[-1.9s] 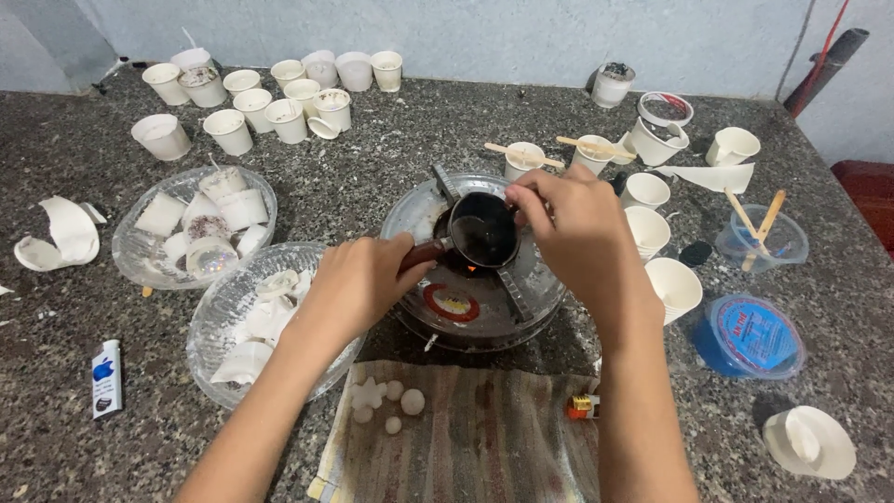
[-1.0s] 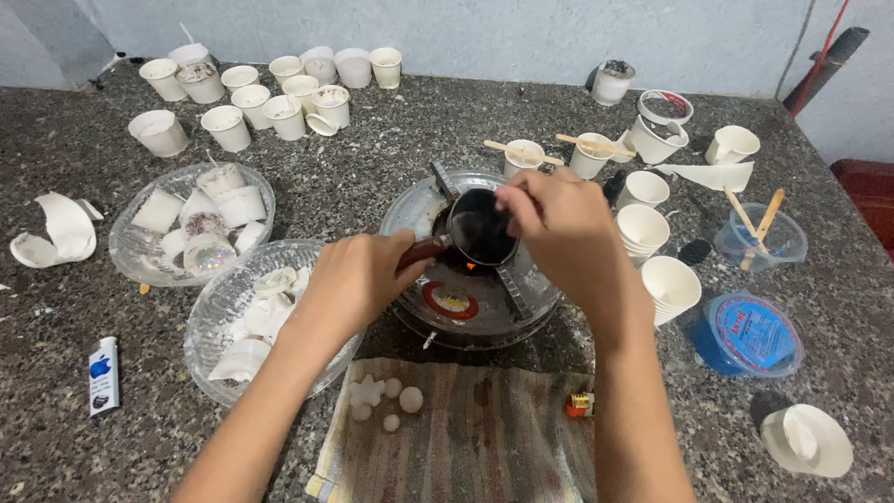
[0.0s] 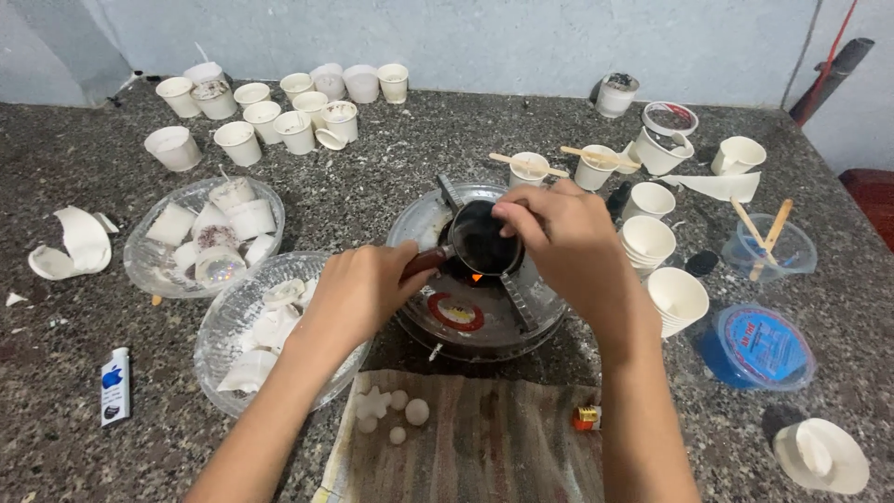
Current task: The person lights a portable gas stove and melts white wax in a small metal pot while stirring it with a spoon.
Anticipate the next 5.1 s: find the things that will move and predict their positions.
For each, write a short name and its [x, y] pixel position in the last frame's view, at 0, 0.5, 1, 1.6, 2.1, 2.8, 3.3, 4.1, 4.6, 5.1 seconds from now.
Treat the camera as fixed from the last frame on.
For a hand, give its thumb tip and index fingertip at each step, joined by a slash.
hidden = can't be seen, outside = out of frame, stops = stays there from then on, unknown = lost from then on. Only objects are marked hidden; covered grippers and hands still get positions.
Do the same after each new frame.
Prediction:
small metal pot with wooden handle: [483, 238] [486, 238] [485, 239] [489, 225] [486, 219] [490, 223] [494, 208] [485, 199] [483, 204] [481, 216]
metal spoon: [500, 231] hidden hidden [529, 206] [520, 218] [533, 214] [534, 214] [537, 202] [536, 208] [528, 224]
left hand: [429, 280]/[407, 283] [422, 275]/[403, 285] [425, 279]/[402, 287] [429, 272]/[406, 284] [425, 272]/[403, 284] [429, 272]/[407, 286] [442, 260]/[416, 289] [427, 247]/[405, 284] [430, 251]/[404, 285] [438, 262]/[412, 290]
right hand: [498, 200]/[498, 218] [508, 204]/[510, 225] [506, 207]/[508, 230] [549, 178]/[539, 194] [544, 190]/[532, 205] [547, 186]/[535, 202] [566, 185]/[578, 174] [434, 355]/[491, 297] [445, 359]/[493, 288] [551, 256]/[594, 231]

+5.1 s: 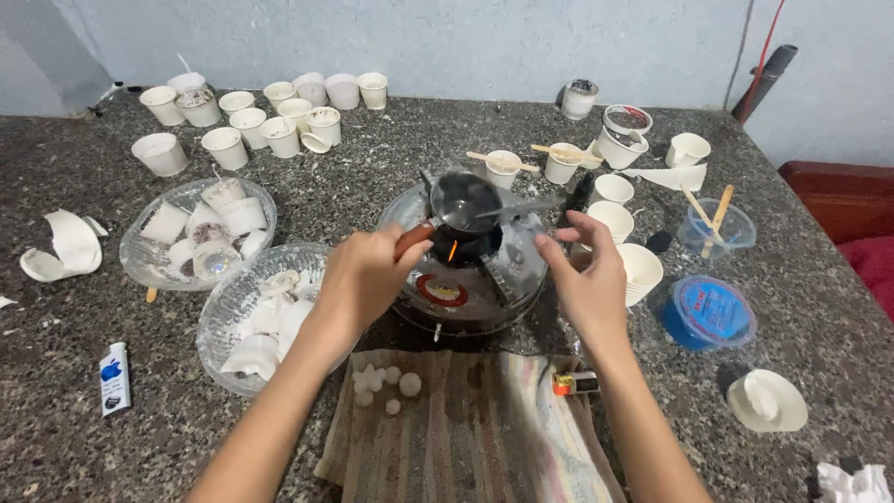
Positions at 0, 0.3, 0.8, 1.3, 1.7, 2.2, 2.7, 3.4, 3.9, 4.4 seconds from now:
small metal pot with wooden handle: [465, 204] [464, 221] [471, 224] [469, 216] [474, 204] [480, 216] [471, 217] [470, 221] stops
metal spoon: [508, 210] [508, 214] [507, 222] [483, 211] [504, 197] [511, 226] [491, 218] [486, 218] [488, 213] [490, 224]
left hand: [428, 249]/[404, 276] [435, 258]/[406, 277] [437, 258]/[407, 286] [428, 250]/[401, 263] [430, 241]/[407, 253] [421, 260]/[403, 278] [429, 251]/[405, 285] stops
right hand: [531, 237]/[568, 215] [525, 217]/[537, 215] [535, 204]/[525, 220] [503, 200]/[491, 204] [521, 181]/[504, 188] [522, 208]/[511, 215] [499, 199]/[490, 209] [499, 206]/[495, 215] [501, 204]/[497, 211] [497, 207]/[494, 219]

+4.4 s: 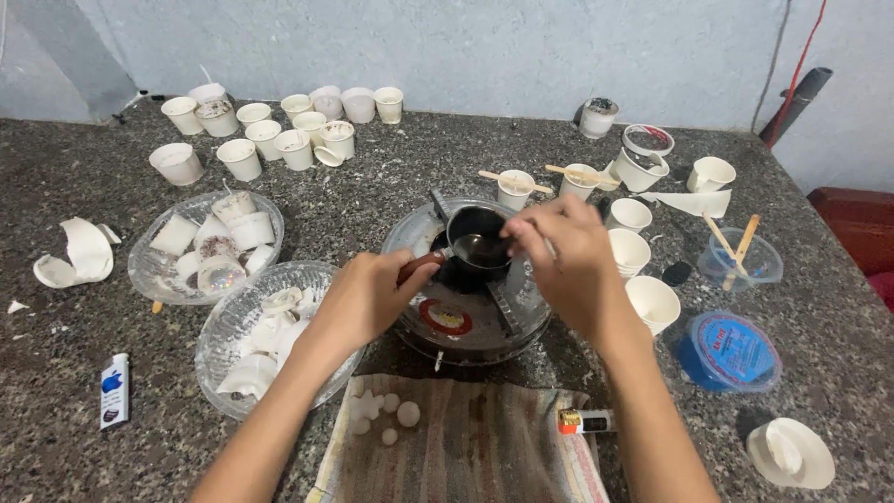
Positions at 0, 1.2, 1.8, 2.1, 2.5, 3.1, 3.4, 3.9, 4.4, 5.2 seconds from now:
small metal pot with wooden handle: [479, 240] [478, 241] [478, 243] [475, 241] [474, 240] [478, 239] [479, 235] [480, 222] [483, 232] [478, 238]
metal spoon: [499, 242] [490, 242] [497, 238] [477, 244] [475, 243] [513, 234] [503, 228] [509, 216] [506, 223] [509, 245]
right hand: [506, 225]/[503, 237] [505, 225]/[497, 238] [502, 230]/[498, 239] [488, 235]/[482, 243] [494, 231]/[485, 241] [518, 222]/[515, 236] [514, 223]/[508, 232] [540, 207]/[533, 213] [543, 204]/[525, 215] [524, 215]/[516, 234]

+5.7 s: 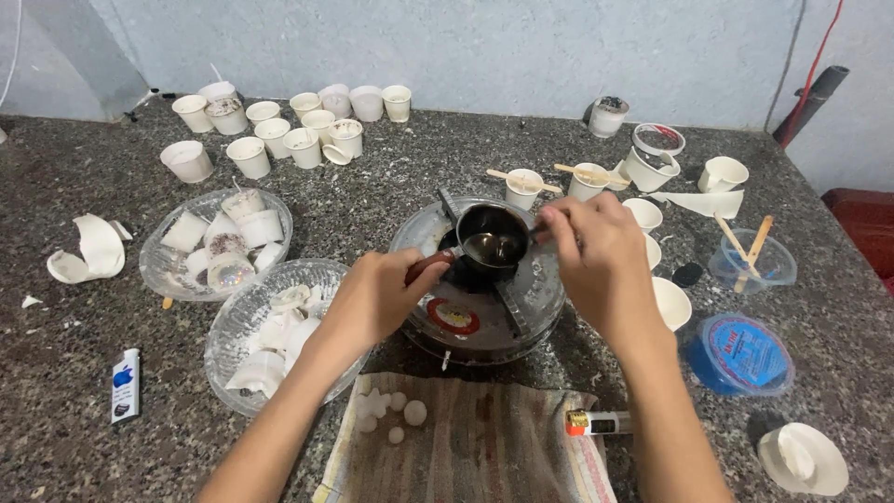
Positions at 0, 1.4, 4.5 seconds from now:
small metal pot with wooden handle: [492, 239] [486, 237] [518, 271]
metal spoon: [534, 239] [525, 255] [541, 280]
left hand: [439, 270]/[419, 301] [436, 273]/[416, 272] outside
right hand: [538, 211]/[536, 225] [557, 252]/[552, 260] outside

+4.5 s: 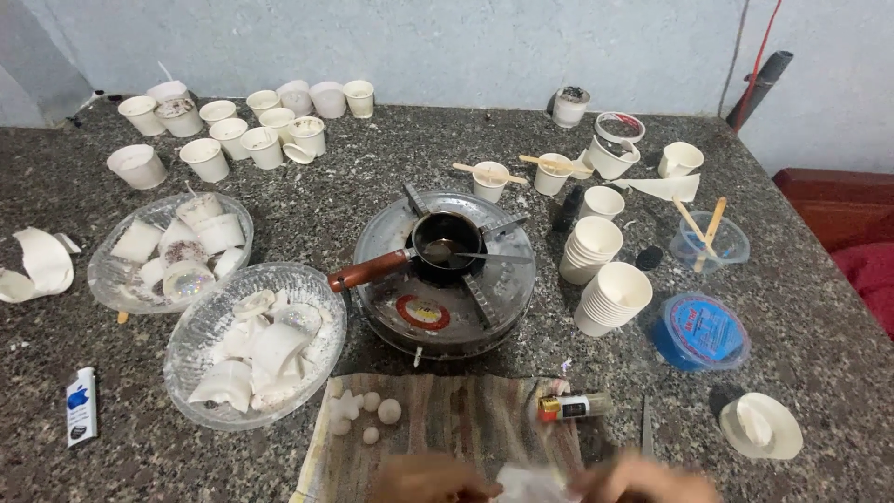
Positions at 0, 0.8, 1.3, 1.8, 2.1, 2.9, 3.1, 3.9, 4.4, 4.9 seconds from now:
small dark glass bottle: [645, 264] [669, 244] [539, 338] [519, 291] [518, 277] [507, 266] [492, 216] [467, 221] [492, 194] [489, 186]
black bottle cap: [651, 256] [674, 232] [531, 309] [499, 274] [494, 258] [459, 234] [418, 195] [385, 203] stops
left hand: [500, 494]/[495, 494] [450, 431]/[435, 398] [499, 283]/[519, 267] [491, 269]/[506, 257] [504, 268]/[497, 184] [461, 228]/[445, 236] [418, 216]/[417, 184] [390, 227]/[378, 187] [394, 223]/[382, 189] [396, 222]/[379, 187]
right hand: [595, 488]/[618, 487] [660, 246]/[674, 231] [548, 348]/[524, 275] [513, 321]/[492, 250] [508, 303]/[501, 244] [507, 294]/[502, 248] [490, 236]/[486, 212] [445, 205]/[460, 212] [454, 203]/[473, 216] [463, 180]/[484, 201]

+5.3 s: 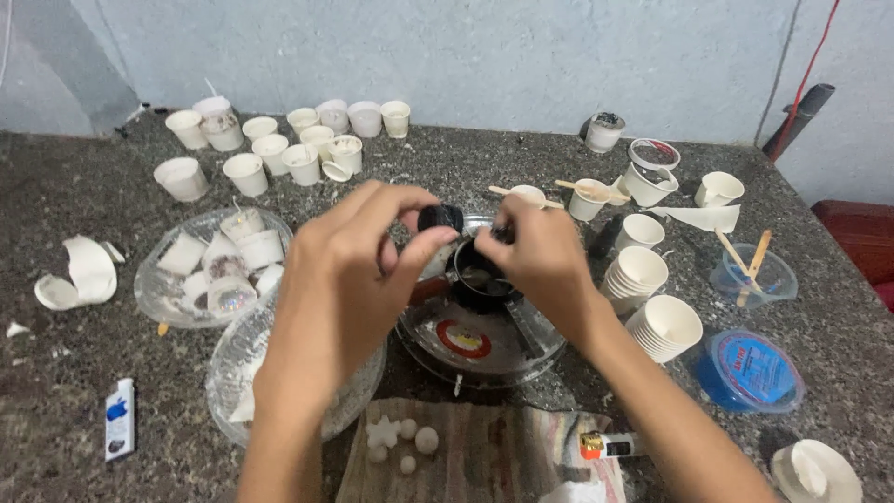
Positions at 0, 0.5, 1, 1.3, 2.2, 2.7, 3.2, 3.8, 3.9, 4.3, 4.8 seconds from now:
small metal pot with wooden handle: [481, 272] [481, 272] [481, 272] [481, 272] [481, 272] [481, 272] [489, 258] [485, 254] [486, 255] [492, 255] [482, 243]
metal spoon: [503, 282] [503, 282] [503, 282] [503, 282] [503, 282] [503, 282] [503, 282] [520, 244] [515, 237] [526, 242] [523, 238]
small dark glass bottle: [503, 233] [506, 217] [559, 272] [583, 298] [749, 347] [738, 272] [698, 281] stops
black bottle cap: [440, 221] [437, 211] [531, 264] [573, 301] [755, 301] [739, 261] [705, 274] stops
left hand: [446, 237]/[430, 203] [442, 227]/[440, 195] [511, 261]/[514, 241] [542, 304]/[574, 261] [537, 329]/[579, 230] [425, 249]/[428, 213] [408, 301]/[401, 287] [410, 290]/[392, 295] [417, 289]/[395, 294] [439, 271]/[407, 299] [419, 264]/[389, 290]
right hand: [493, 214]/[505, 228] [505, 221]/[522, 219] [532, 293]/[550, 252] [552, 317]/[597, 289] [703, 350]/[665, 304] [703, 274]/[716, 260] [706, 263]/[724, 246] [531, 239]/[532, 231] [518, 222]/[516, 217] [515, 220]/[508, 237] [522, 218]/[509, 230]

